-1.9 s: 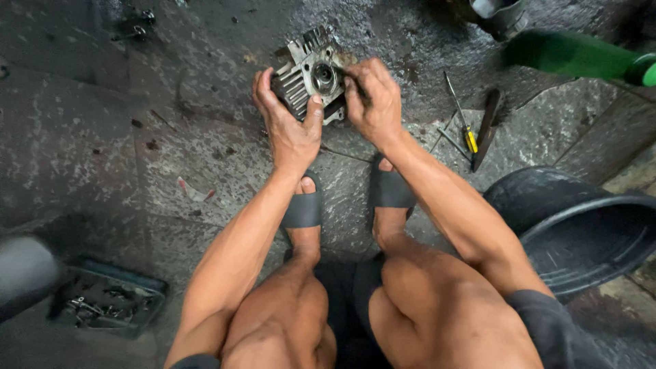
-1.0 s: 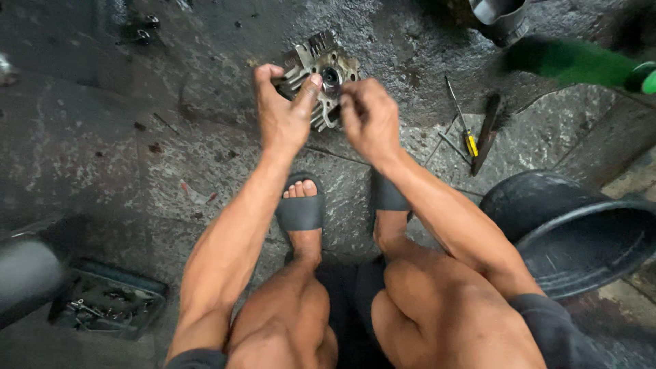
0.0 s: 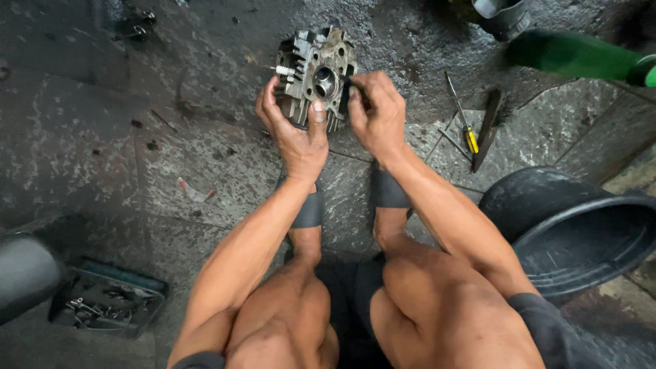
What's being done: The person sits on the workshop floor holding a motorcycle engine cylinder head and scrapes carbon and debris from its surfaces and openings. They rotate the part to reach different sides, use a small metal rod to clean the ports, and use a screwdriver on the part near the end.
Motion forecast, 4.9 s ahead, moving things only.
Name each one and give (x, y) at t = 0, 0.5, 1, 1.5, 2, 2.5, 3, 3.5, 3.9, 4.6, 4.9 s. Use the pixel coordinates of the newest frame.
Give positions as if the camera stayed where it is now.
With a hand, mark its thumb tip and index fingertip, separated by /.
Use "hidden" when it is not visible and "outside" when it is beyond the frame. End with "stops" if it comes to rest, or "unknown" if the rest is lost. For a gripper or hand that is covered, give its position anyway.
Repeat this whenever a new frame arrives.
finned metal cylinder head: (316, 79) (316, 79) (318, 86) (310, 60) (307, 64) (308, 67) (302, 66) (310, 74) stops
flat metal scraper blade: (346, 80) (344, 81) (338, 103) (334, 87) (335, 90) (326, 91) (320, 88) (329, 90) (350, 78) stops
left hand: (320, 101)/(271, 79) (321, 106)/(271, 82) (318, 102)/(266, 75) (326, 88)/(258, 55) (318, 90)/(253, 61) (302, 78)/(255, 57) (293, 82)/(248, 60) (318, 99)/(262, 77) (332, 110)/(280, 98) (305, 102)/(262, 86) (309, 77)/(276, 49)
right hand: (354, 94)/(353, 83) (353, 95)/(351, 84) (350, 105)/(348, 96) (345, 92)/(343, 82) (345, 97)/(342, 86) (344, 100)/(336, 89) (339, 97)/(332, 83) (339, 100)/(336, 88) (359, 89)/(358, 79) stops

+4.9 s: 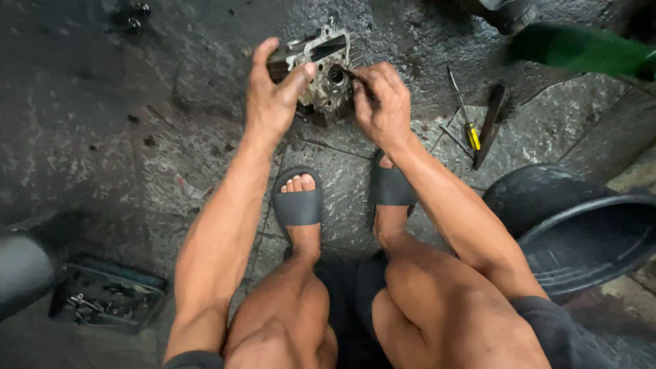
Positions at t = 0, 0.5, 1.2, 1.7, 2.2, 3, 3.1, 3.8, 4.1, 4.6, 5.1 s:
finned metal cylinder head: (313, 72) (309, 66) (305, 69) (308, 76) (308, 77) (299, 62) (303, 62) (304, 68) (302, 66) stops
flat metal scraper blade: (350, 74) (343, 80) (330, 91) (335, 97) (341, 94) (345, 78) (345, 77) (346, 79) (342, 82) (346, 85) (340, 83)
left hand: (308, 72)/(275, 43) (302, 93)/(263, 62) (294, 100)/(262, 65) (307, 114)/(265, 85) (308, 116)/(266, 86) (322, 89)/(267, 63) (329, 91)/(271, 58) (332, 97)/(275, 64) (328, 96)/(272, 61) (326, 94)/(272, 57) (320, 95)/(270, 57)
right hand: (359, 87)/(356, 74) (352, 90)/(349, 80) (345, 101)/(339, 86) (342, 105)/(343, 97) (350, 101)/(348, 94) (356, 84)/(356, 74) (357, 87)/(353, 75) (357, 92)/(351, 75) (358, 92)/(350, 76) (361, 96)/(352, 78) (355, 100)/(348, 81)

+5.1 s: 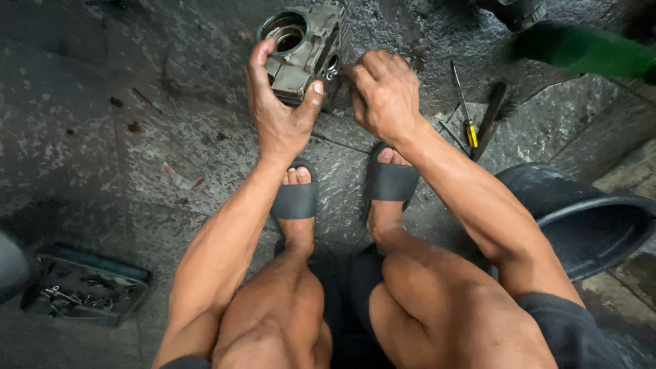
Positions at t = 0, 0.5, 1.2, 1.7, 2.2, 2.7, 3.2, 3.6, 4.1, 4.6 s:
finned metal cylinder head: (301, 51) (297, 65) (299, 69) (300, 59) (297, 59) (297, 61) (302, 79) (301, 78) (299, 65) (298, 71)
flat metal scraper blade: (341, 74) (332, 91) (331, 93) (337, 87) (331, 83) (337, 71) (343, 80) (341, 85) (341, 81) (331, 91)
left hand: (321, 85)/(269, 42) (303, 106)/(257, 61) (311, 108)/(264, 71) (314, 100)/(264, 61) (308, 97)/(258, 57) (301, 100)/(254, 64) (320, 121)/(268, 90) (321, 118)/(267, 86) (317, 103)/(264, 69) (312, 112)/(262, 80)
right hand: (356, 91)/(349, 71) (343, 100)/(340, 86) (344, 104)/(339, 91) (345, 98)/(343, 85) (343, 98)/(336, 82) (348, 76)/(348, 70) (354, 89)/(354, 80) (353, 97)/(348, 81) (352, 91)/(344, 75) (343, 102)/(339, 90)

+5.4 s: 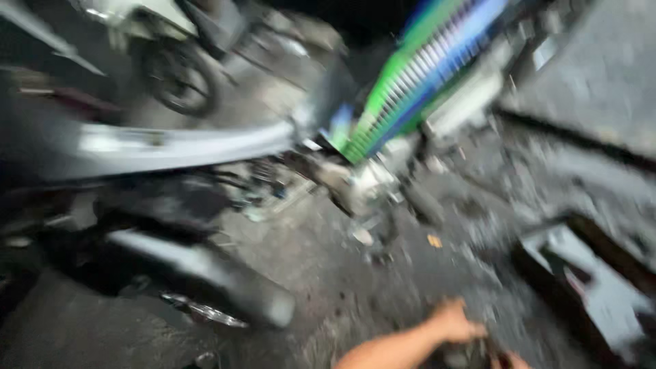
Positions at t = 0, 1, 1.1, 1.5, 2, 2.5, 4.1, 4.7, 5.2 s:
finned metal cylinder head: (466, 355) (467, 328) (468, 325) (466, 334) (463, 336) (451, 334) (459, 326) (482, 327) (486, 327)
flat metal scraper blade: hidden (496, 336) (496, 332) (504, 344) (490, 346) (490, 344) outside stops
left hand: (500, 336)/(468, 293) (471, 348)/(439, 311) (475, 348)/(444, 309) (476, 338)/(448, 306) (470, 332)/(451, 305) (442, 328)/(433, 308) (448, 319)/(438, 297) (469, 314)/(455, 291) (480, 314)/(458, 290)
right hand: (484, 334)/(490, 329) (505, 350)/(506, 343) (507, 350)/(507, 338) (513, 357)/(511, 347) (498, 367)/(492, 344) (498, 356)/(497, 346) outside outside outside

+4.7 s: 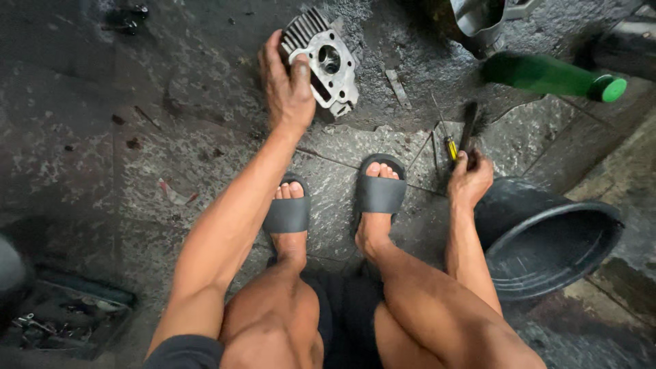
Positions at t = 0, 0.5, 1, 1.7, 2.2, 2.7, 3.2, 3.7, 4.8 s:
finned metal cylinder head: (320, 64) (324, 60) (323, 53) (321, 12) (320, 16) (319, 16) (318, 16) (317, 16) (324, 12)
dark wire brush: (468, 131) (484, 132) (485, 119) stops
dark-handled paintbrush: hidden hidden outside outside outside outside (369, 36) (389, 4) (366, 4)
left hand: (302, 53)/(276, 25) (314, 46)/(279, 20) (313, 48)/(283, 15) outside (304, 2)/outside outside outside outside outside
right hand: (462, 147)/(475, 146) (472, 112)/(494, 104) outside outside outside outside (359, 25)/(363, 23) (376, 10)/(377, 1) (360, 4)/outside

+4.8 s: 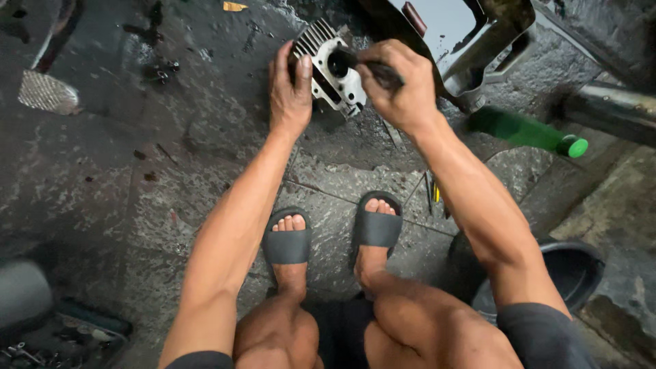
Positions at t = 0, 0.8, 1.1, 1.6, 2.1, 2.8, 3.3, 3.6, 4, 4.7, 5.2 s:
finned metal cylinder head: (330, 69) (327, 71) (330, 72) (319, 95) (333, 127) (319, 119) (324, 122) (319, 118) (333, 128) (318, 126) (316, 126)
flat metal scraper blade: (393, 134) (393, 134) (393, 134) (393, 134) (393, 134) (393, 134) (393, 134) (393, 134) (393, 134) (380, 138) (352, 140)
yellow-handled screwdriver: (436, 189) (436, 189) (436, 189) (436, 189) (436, 189) (439, 166) (453, 168) (474, 154) (453, 129) stops
dark-handled paintbrush: (367, 67) (376, 54) (448, 3) (481, 36) hidden hidden hidden hidden hidden hidden hidden
left hand: (307, 54)/(290, 33) (302, 59)/(290, 37) (309, 50)/(295, 28) (304, 101)/(298, 56) (312, 132)/(316, 84) (311, 138)/(284, 94) (318, 143)/(293, 92) (320, 127)/(286, 92) (331, 137)/(297, 106) (330, 147)/(277, 107) (328, 157)/(287, 110)
right hand: (362, 68)/(366, 57) (372, 49)/(374, 41) outside (517, 78)/(537, 68) (454, 187)/(456, 181) (430, 195)/(440, 191) (455, 194)/(463, 197) (492, 175)/(499, 176) (398, 151)/(410, 142) (379, 147)/(382, 139) (352, 150)/(351, 138)

